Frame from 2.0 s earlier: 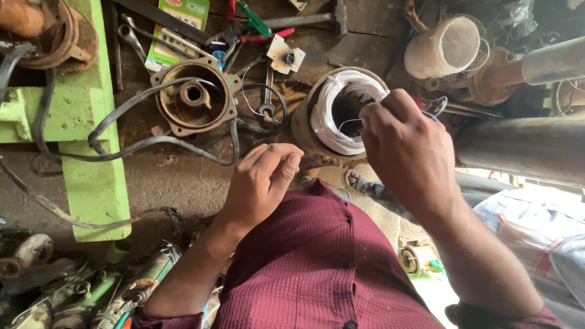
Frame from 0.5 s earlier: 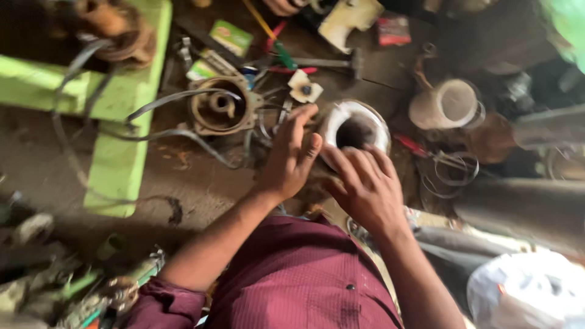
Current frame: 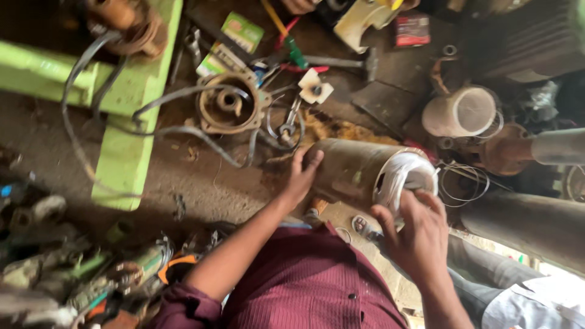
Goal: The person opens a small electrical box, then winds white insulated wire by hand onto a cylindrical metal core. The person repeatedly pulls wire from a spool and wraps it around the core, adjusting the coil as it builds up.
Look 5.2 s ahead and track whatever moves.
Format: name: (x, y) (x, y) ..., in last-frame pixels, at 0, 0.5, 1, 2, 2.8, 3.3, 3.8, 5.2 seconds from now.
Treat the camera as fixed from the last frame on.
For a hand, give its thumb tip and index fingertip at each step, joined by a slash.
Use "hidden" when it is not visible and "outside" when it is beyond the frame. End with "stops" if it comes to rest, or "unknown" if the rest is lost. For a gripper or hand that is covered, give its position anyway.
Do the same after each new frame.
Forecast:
cylindrical metal stator with white windings: (367, 175) (395, 194) (394, 211) (295, 172) (389, 162) (383, 162) stops
left hand: (324, 142)/(321, 137) (356, 151)/(339, 150) (383, 159)/(362, 173) (299, 189)/(268, 184) (427, 194)/(413, 157) (356, 193)/(351, 182) (402, 210)/(380, 173) (383, 202)/(381, 181)
right hand: (375, 209)/(392, 203) (429, 233)/(426, 220) (419, 250)/(417, 239) (345, 151)/(340, 143) (455, 176)/(421, 172) (444, 207)/(447, 188) (413, 196)/(379, 165) (400, 218)/(396, 190)

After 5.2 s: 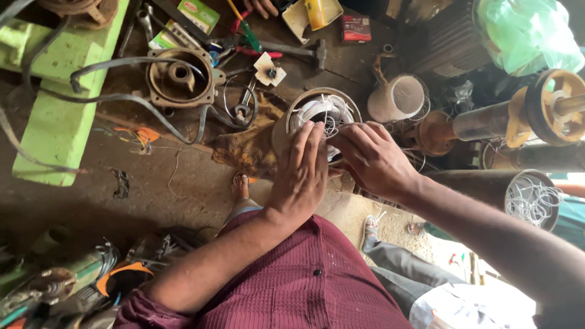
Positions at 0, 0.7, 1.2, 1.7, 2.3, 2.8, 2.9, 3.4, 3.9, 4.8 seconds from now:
left hand: (322, 159)/(320, 138) (330, 152)/(321, 125) (318, 145)/(317, 129) (324, 167)/(326, 148) (362, 81)/(332, 86) (353, 98)/(332, 90) (348, 122)/(330, 104) (352, 150)/(315, 129) (365, 108)/(352, 97) (315, 84)/(304, 70)
right hand: (337, 170)/(331, 140) (341, 164)/(333, 131) (335, 166)/(331, 135) (344, 163)/(335, 148) (342, 171)/(336, 150) (331, 171)/(326, 145) (334, 175)/(333, 147) (367, 166)/(378, 146) (350, 172)/(364, 150) (333, 129)/(333, 120)

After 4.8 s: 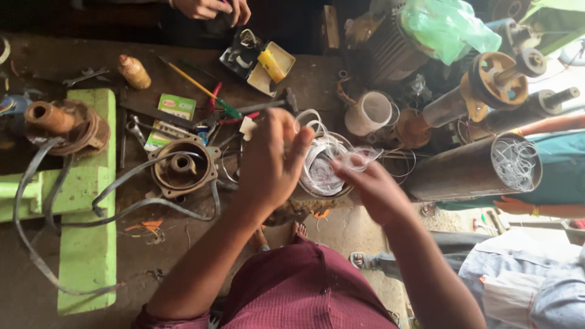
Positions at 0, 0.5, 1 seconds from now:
loose white insulated wire: (334, 154) (382, 186) (380, 178)
left hand: (319, 138)/(303, 129) (311, 171)/(302, 160) (315, 185)/(316, 194)
right hand: (340, 162)/(335, 154) (450, 200)/(460, 173) (368, 260)/(372, 244)

